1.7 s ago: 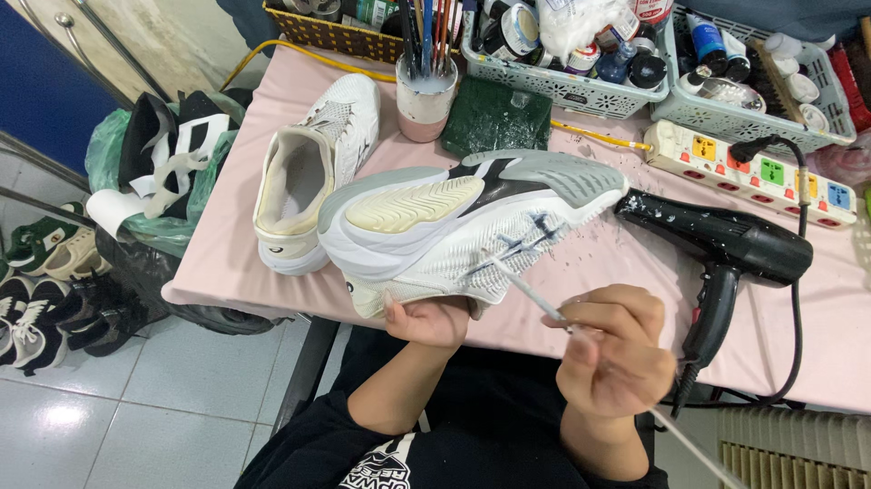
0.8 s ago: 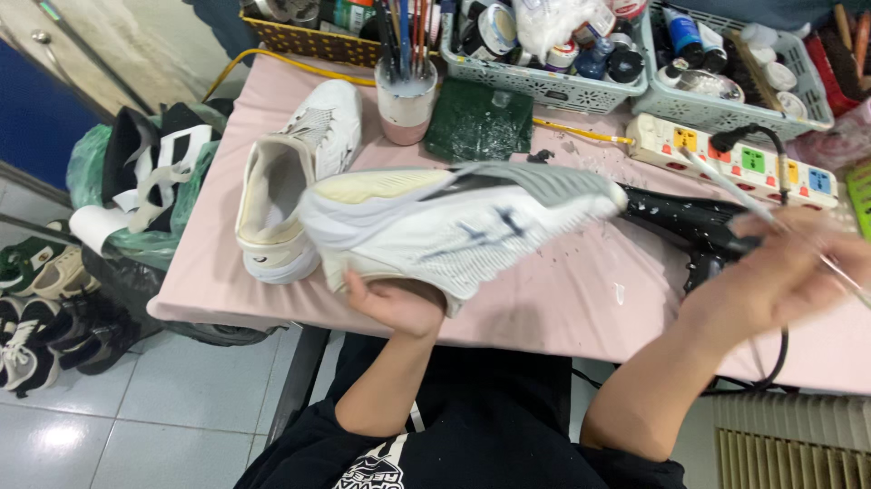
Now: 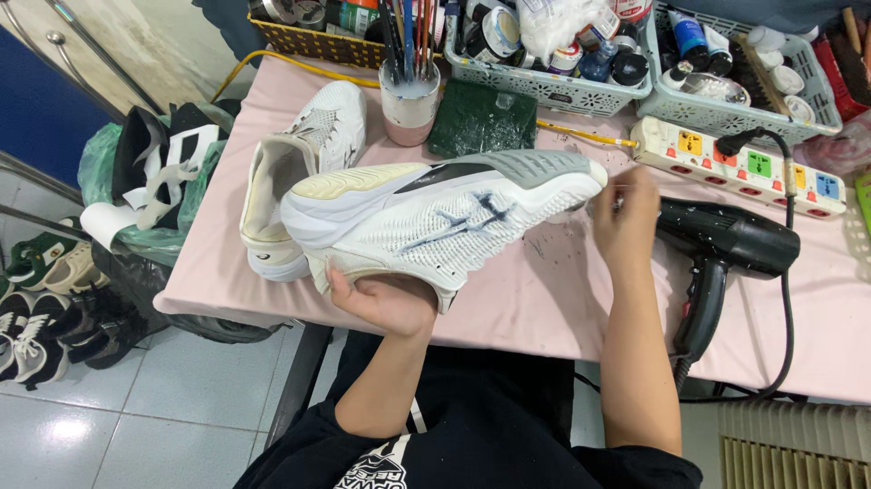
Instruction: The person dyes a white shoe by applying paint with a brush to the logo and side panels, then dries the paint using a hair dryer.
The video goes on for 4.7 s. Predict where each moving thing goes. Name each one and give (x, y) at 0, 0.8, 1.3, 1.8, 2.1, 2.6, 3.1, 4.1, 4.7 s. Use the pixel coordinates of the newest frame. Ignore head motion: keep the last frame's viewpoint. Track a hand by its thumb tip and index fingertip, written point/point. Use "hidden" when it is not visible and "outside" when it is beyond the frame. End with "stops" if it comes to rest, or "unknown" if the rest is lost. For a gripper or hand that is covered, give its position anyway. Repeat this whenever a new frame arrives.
long thin paintbrush: (619, 193) (635, 346) (643, 352) (646, 354) (622, 348) (647, 339) (663, 335) (495, 138) (495, 138)
black hair dryer: (719, 242) (719, 242) (719, 242) (719, 242) (719, 242) (719, 242) (719, 242) (719, 242) (792, 258)
left hand: (331, 272)/(334, 219) (324, 276)/(335, 217) (329, 283)/(332, 224) (332, 280)/(334, 227) (332, 280)/(340, 222) (334, 280)/(340, 224) (332, 268)/(348, 215) (349, 263)/(351, 216) (388, 275)/(394, 220)
right hand: (610, 183)/(616, 188) (590, 302)/(622, 311) (593, 294)/(617, 308) (596, 295)/(623, 305) (589, 299)/(606, 311) (605, 283)/(633, 302) (616, 276)/(649, 296) (716, 270)/(760, 269) (711, 314)/(749, 303)

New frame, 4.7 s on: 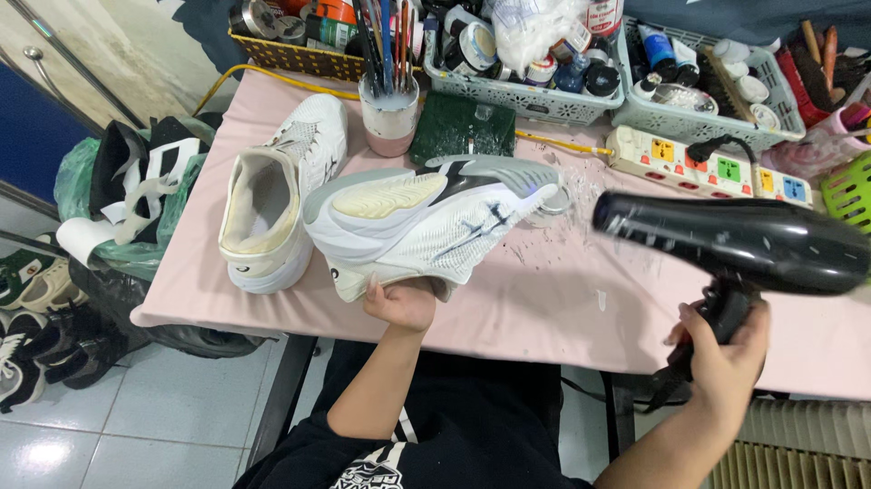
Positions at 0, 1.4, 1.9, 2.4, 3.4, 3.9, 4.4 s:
black hair dryer: (746, 250) (736, 350) (732, 354) (715, 357) (723, 344) (727, 340) (714, 346)
left hand: (371, 281)/(377, 227) (355, 268)/(360, 219) (343, 258)/(357, 207) (345, 264)/(358, 211) (337, 261)/(362, 212) (336, 266)/(361, 214) (349, 277)/(365, 220)
right hand: (687, 310)/(722, 298) (688, 354)/(776, 354) (679, 343)/(794, 358) (664, 348)/(773, 355) (673, 340)/(790, 354) (685, 343)/(801, 370) (671, 341)/(793, 372)

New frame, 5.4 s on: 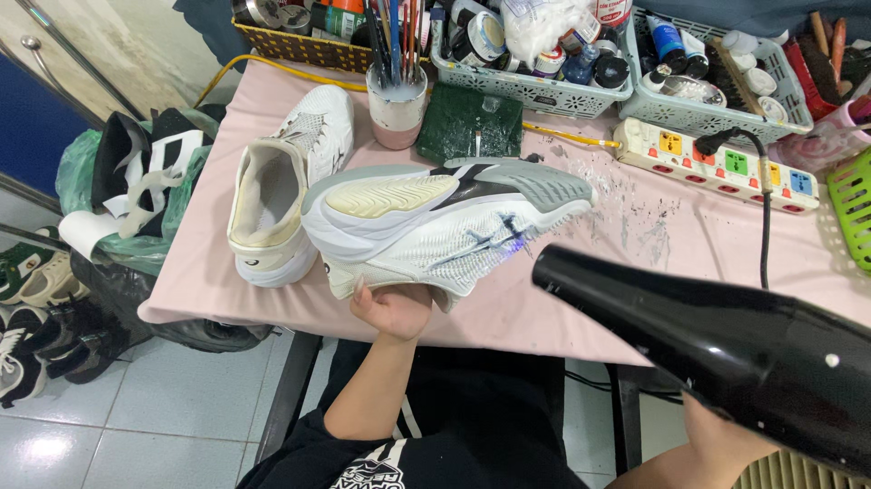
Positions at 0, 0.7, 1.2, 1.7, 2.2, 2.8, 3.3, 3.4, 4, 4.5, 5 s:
black hair dryer: (742, 353) (741, 351) (722, 343) (711, 334) (706, 313) (751, 246) (735, 300) (742, 304) (757, 309) (750, 320) (755, 325)
left hand: (358, 287)/(368, 225) (370, 283)/(383, 227) (385, 276)/(397, 229) (378, 270)/(394, 219) (391, 282)/(397, 231) (396, 298)/(403, 242) (398, 291)/(402, 238) (393, 286)/(399, 236) (388, 294)/(396, 235) (389, 294)/(396, 238) (385, 290)/(386, 236)
right hand: (688, 352)/(820, 373) (689, 350)/(819, 367) (680, 346)/(789, 342) (683, 339)/(780, 333) (683, 331)/(780, 305) (707, 295)/(740, 293) (683, 326)/(778, 298) (685, 312)/(806, 305) (710, 330)/(816, 320) (701, 343)/(826, 340) (699, 343)/(834, 348)

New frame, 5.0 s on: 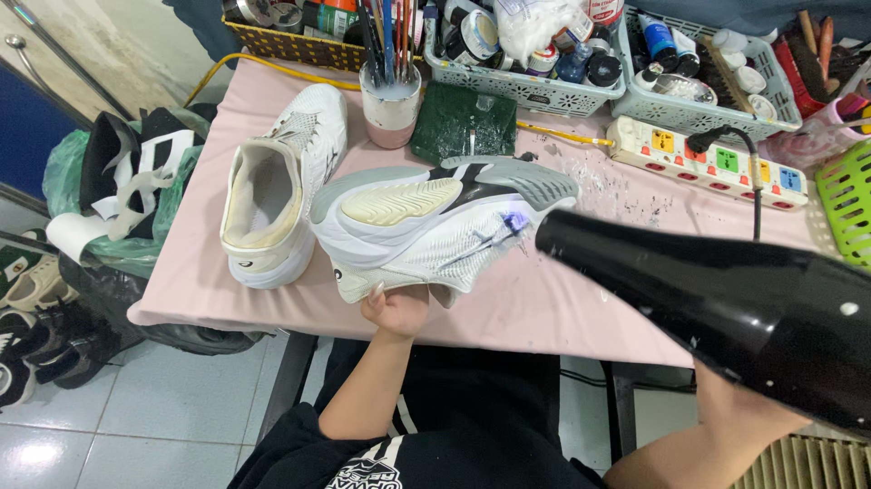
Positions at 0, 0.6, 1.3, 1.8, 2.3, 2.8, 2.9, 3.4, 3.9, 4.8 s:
white sneaker with grey and cream sole: (433, 224) (436, 228) (446, 230) (456, 230) (450, 216) (425, 222) (418, 219) (409, 210) (433, 213) (451, 199)
long thin paintbrush: (474, 143) (474, 143) (474, 143) (474, 143) (474, 143) hidden hidden hidden (651, 170) (679, 243)
black hair dryer: (746, 318) (715, 329) (745, 310) (769, 239) (694, 213) (673, 211) stops
left hand: (380, 289)/(381, 234) (391, 299)/(393, 242) (386, 313)/(387, 237) (345, 284)/(366, 224) (349, 215)/(379, 180) (369, 130)/(412, 125) (370, 127)/(411, 126) (361, 120)/(404, 121) (401, 117)/(442, 121) (411, 108)/(448, 105)
right hand: (691, 338)/(821, 341) (670, 341)/(776, 328) (704, 335)/(753, 321) (729, 294)/(760, 293) (665, 247)/(695, 253) (619, 222)/(623, 209) (552, 225)/(548, 202) (484, 219)/(474, 212) (663, 153)/(653, 170) (734, 245)/(712, 244)

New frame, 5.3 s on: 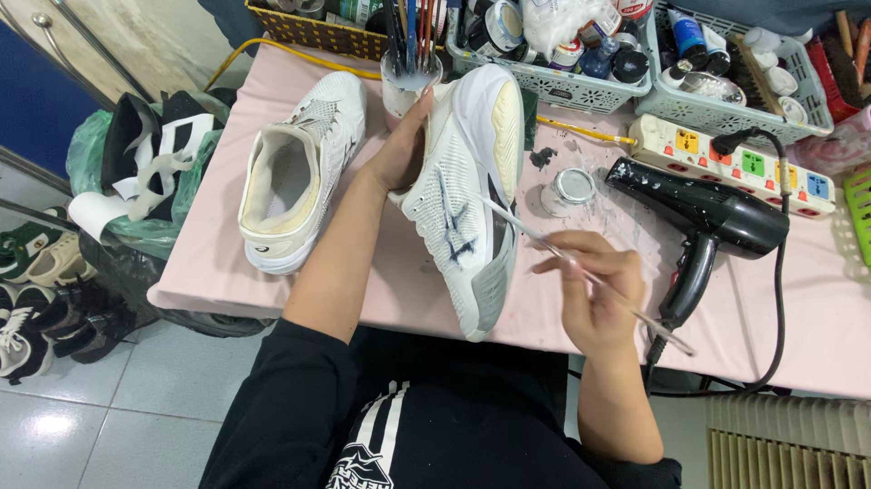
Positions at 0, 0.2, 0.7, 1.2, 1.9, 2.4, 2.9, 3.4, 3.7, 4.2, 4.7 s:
long thin paintbrush: (588, 276) (584, 288) (585, 267) (569, 252) (580, 257) (567, 265) (573, 282) (561, 307) (572, 294) (582, 287) (554, 241)
right hand: (565, 258)/(581, 256) (559, 263)/(574, 265) (555, 241)/(569, 243) (546, 231)/(560, 235) (544, 231)/(557, 240) (542, 243)/(552, 252) (551, 261)/(562, 266) (539, 280)/(549, 288) (553, 275)/(560, 285) (565, 263)/(578, 274) (533, 211)/(549, 215)

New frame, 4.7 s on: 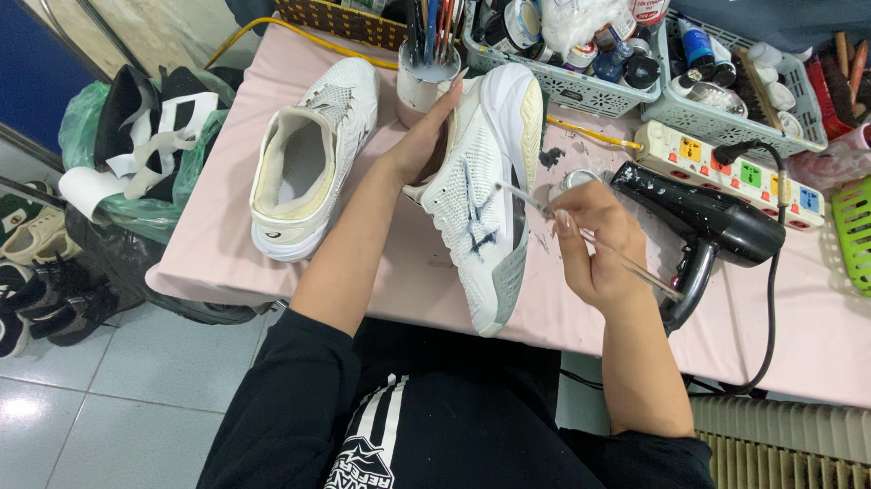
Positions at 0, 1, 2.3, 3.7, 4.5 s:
white sneaker with grey and cream sole: (483, 196) (485, 194) (492, 209) stops
long thin paintbrush: (589, 240) (685, 176) hidden hidden hidden
black hair dryer: (710, 224) (710, 224) (768, 233) (755, 219) (759, 237)
left hand: (456, 86)/(499, 97) (457, 87)/(497, 93) (457, 88)/(514, 109) (474, 102)/(507, 111) (475, 102)/(505, 111)
right hand: (558, 210)/(576, 215) (644, 149)/(645, 155) (734, 291)/(769, 279) (720, 280)/(750, 228) (726, 298)/(754, 261)

